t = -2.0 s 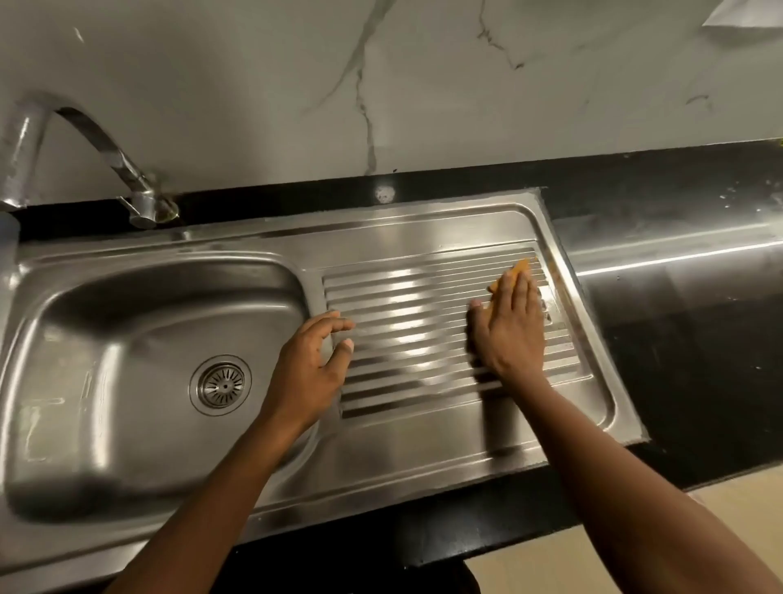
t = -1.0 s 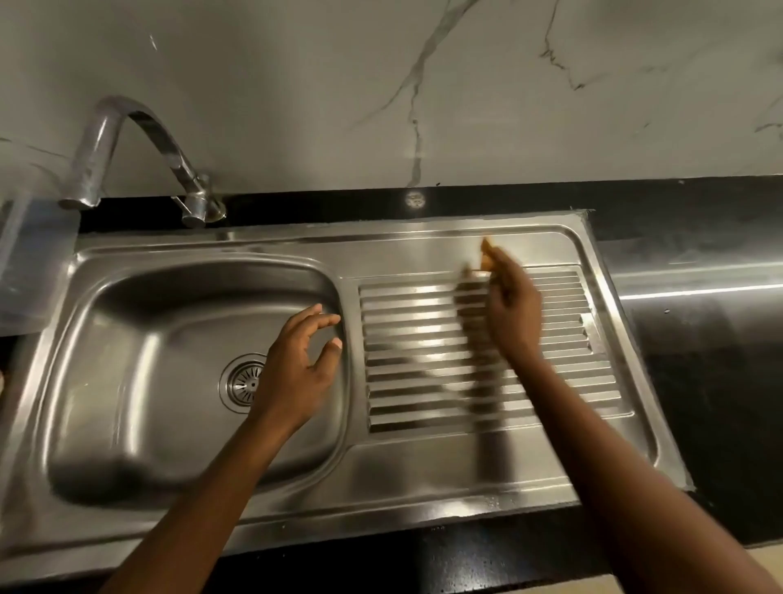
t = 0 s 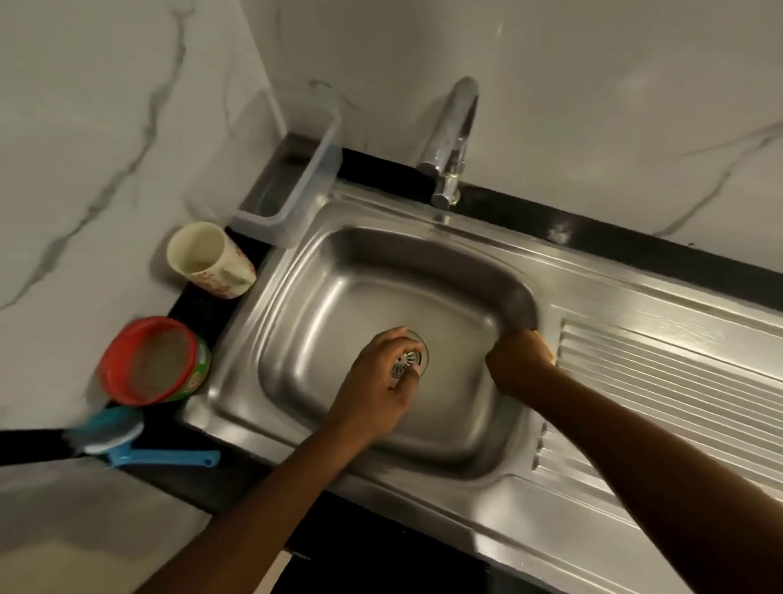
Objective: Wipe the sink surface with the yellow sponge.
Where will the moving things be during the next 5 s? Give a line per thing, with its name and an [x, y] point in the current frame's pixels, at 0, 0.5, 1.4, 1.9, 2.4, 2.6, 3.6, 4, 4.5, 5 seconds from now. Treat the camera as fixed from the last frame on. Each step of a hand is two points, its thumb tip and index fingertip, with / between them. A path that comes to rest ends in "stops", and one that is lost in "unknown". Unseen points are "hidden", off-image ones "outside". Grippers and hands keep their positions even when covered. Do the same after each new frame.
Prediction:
yellow sponge cloth: [538, 343] [482, 413] hidden hidden hidden [289, 398] [288, 337] [287, 316] [298, 288] [267, 392]
left hand: [415, 369]/[419, 350] [386, 375]/[394, 349] [325, 354]/[342, 331] [293, 346]/[312, 324] [275, 332]/[297, 315] [264, 331]/[291, 315] [252, 313]/[276, 296] [237, 321]/[261, 304] [240, 333]/[267, 322] [249, 330]/[273, 315]
right hand: [508, 370]/[509, 369] [461, 449]/[472, 417] [349, 431]/[364, 440] [270, 385]/[284, 402] [279, 330]/[262, 337] [290, 337]/[272, 361] [290, 304]/[294, 333] [317, 258]/[320, 276] [332, 238]/[339, 257] [283, 324]/[294, 331]

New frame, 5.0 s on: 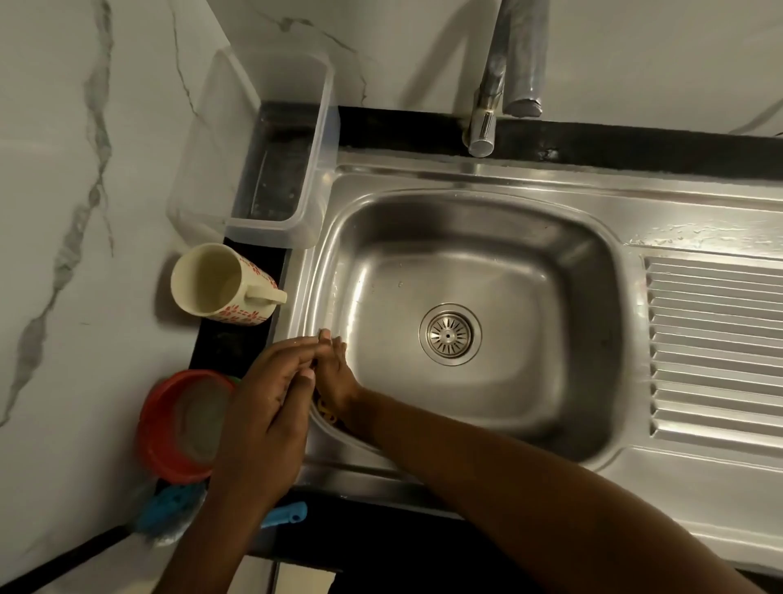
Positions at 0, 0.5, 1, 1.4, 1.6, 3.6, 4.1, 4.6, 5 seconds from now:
yellow sponge cloth: [325, 412] [415, 428] [513, 446] [598, 461] [624, 441] hidden hidden [544, 270] [580, 327]
left hand: [307, 368]/[330, 342] [326, 379]/[350, 355] [413, 381]/[431, 362] [459, 376]/[472, 358] [481, 380]/[490, 359] [437, 413]/[449, 389] [431, 411]/[442, 388] [437, 424]/[453, 402] [469, 438]/[489, 412]
right hand: [323, 335]/[332, 336] [386, 435]/[382, 430] [475, 452]/[484, 458] [550, 453]/[555, 453] [567, 446]/[588, 446] unknown

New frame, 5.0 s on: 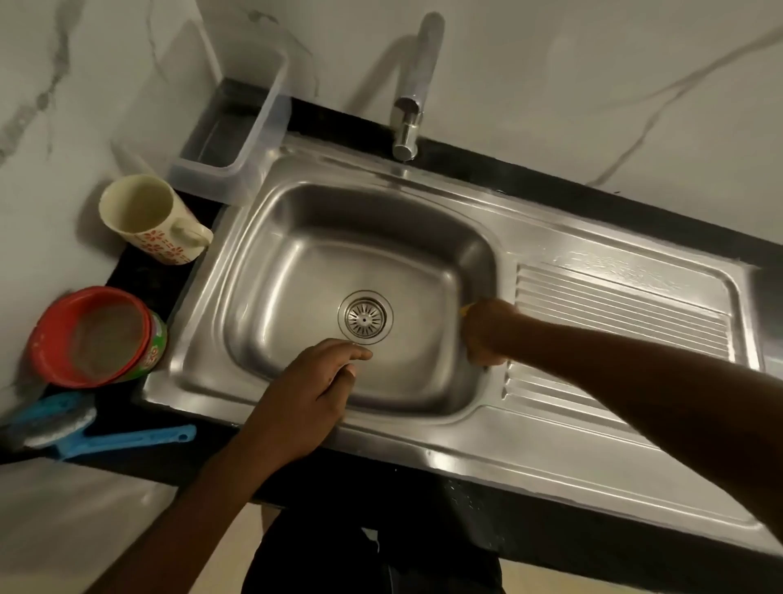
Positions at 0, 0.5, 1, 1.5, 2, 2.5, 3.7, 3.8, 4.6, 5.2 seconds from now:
yellow sponge cloth: [466, 314] [566, 323] [690, 334] [731, 291] [551, 230] [645, 296] [748, 400] [721, 399] [555, 400] [742, 458]
left hand: [350, 367]/[372, 353] [401, 376]/[422, 363] [543, 378]/[553, 374] [568, 365]/[581, 359] [535, 358]/[541, 352] [538, 368]/[552, 365] [546, 407]/[557, 405] [543, 412]/[550, 408] [477, 393]/[509, 390] [507, 409]/[530, 408]
right hand: [484, 353]/[490, 349] [478, 388]/[484, 388] [707, 315]/[697, 303] [701, 298]/[726, 283] [518, 265]/[531, 231] [668, 292]/[673, 269] [708, 424]/[727, 395] [678, 424]/[702, 393] [572, 401]/[572, 367] [722, 474]/[759, 436]

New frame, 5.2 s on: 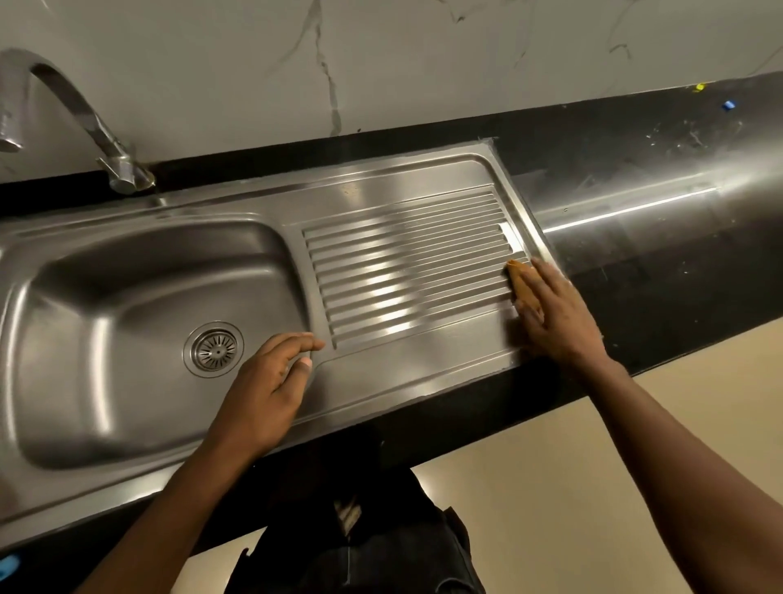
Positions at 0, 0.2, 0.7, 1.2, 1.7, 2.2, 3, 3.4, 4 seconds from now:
yellow sponge cloth: [522, 287] [520, 276] [411, 322] [291, 390] [481, 185] [389, 197] [398, 167] [254, 187] [276, 334]
left hand: [303, 357]/[325, 345] [300, 360]/[322, 348] [271, 366]/[295, 357] [259, 377]/[286, 362] [289, 332]/[309, 317] [277, 321]/[294, 305] [239, 332]/[255, 316] [179, 359]/[199, 337] [54, 433]/[91, 398]
right hand: [517, 306]/[524, 264] [510, 319]/[523, 277] [390, 367]/[413, 321] [309, 415]/[284, 371] [477, 202]/[490, 177] [377, 221]/[395, 195] [399, 189]/[406, 167] [261, 233]/[259, 187] [285, 325]/[279, 330]

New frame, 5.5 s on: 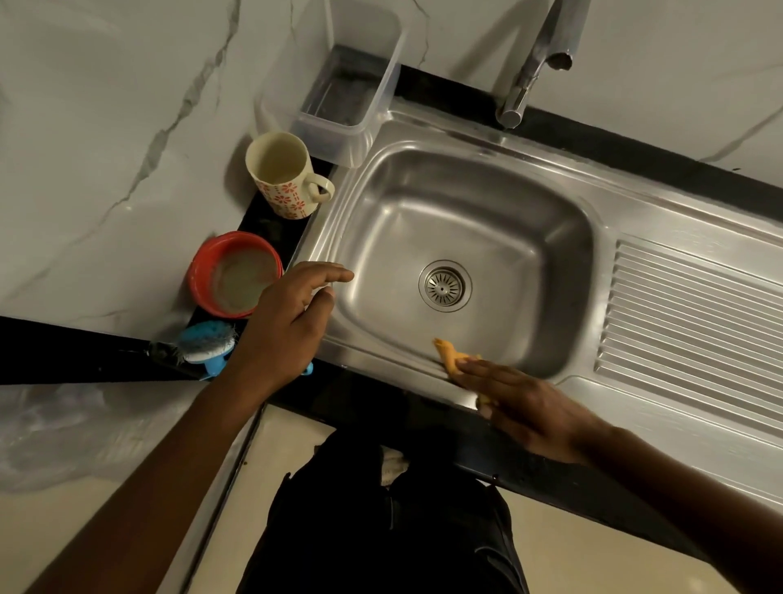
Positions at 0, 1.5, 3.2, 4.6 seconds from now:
yellow sponge cloth: [455, 360] hidden [539, 242] [451, 240]
left hand: [325, 289]/[350, 274] [337, 289]/[364, 275] [374, 275]/[397, 269] [352, 291]/[374, 283]
right hand: [483, 405]/[459, 365] [321, 312]/[330, 298] [525, 268]/[529, 256] [420, 245]/[429, 216]

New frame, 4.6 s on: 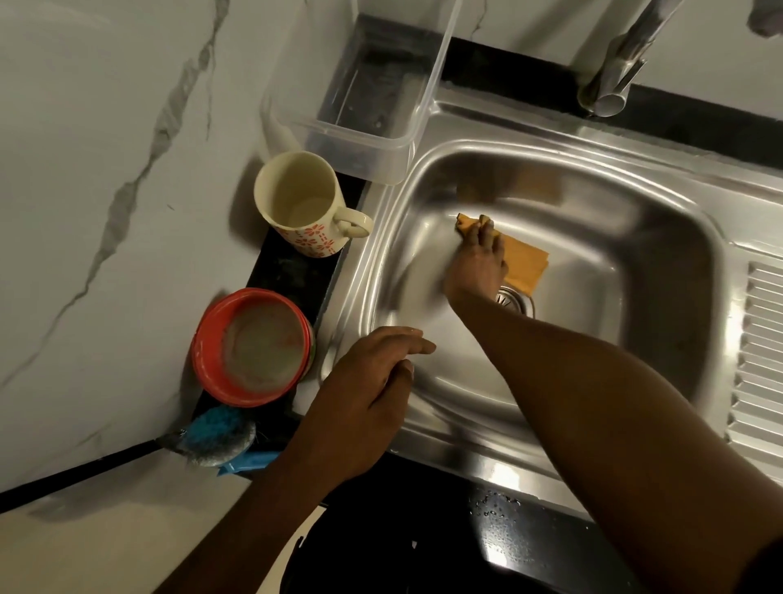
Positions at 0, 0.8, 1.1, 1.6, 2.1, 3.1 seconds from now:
yellow sponge cloth: [508, 255] [439, 346] [457, 372] [501, 298] [445, 250] [359, 55]
left hand: [403, 362]/[430, 346] [403, 377]/[429, 355] [414, 386]/[404, 311] [470, 313]/[499, 282] [432, 193]/[452, 155] [281, 144]/[281, 106]
right hand: [468, 262]/[479, 225] [440, 366]/[415, 360] [474, 379]/[442, 316] [547, 311]/[537, 207] [492, 227]/[452, 209] [380, 8]/outside

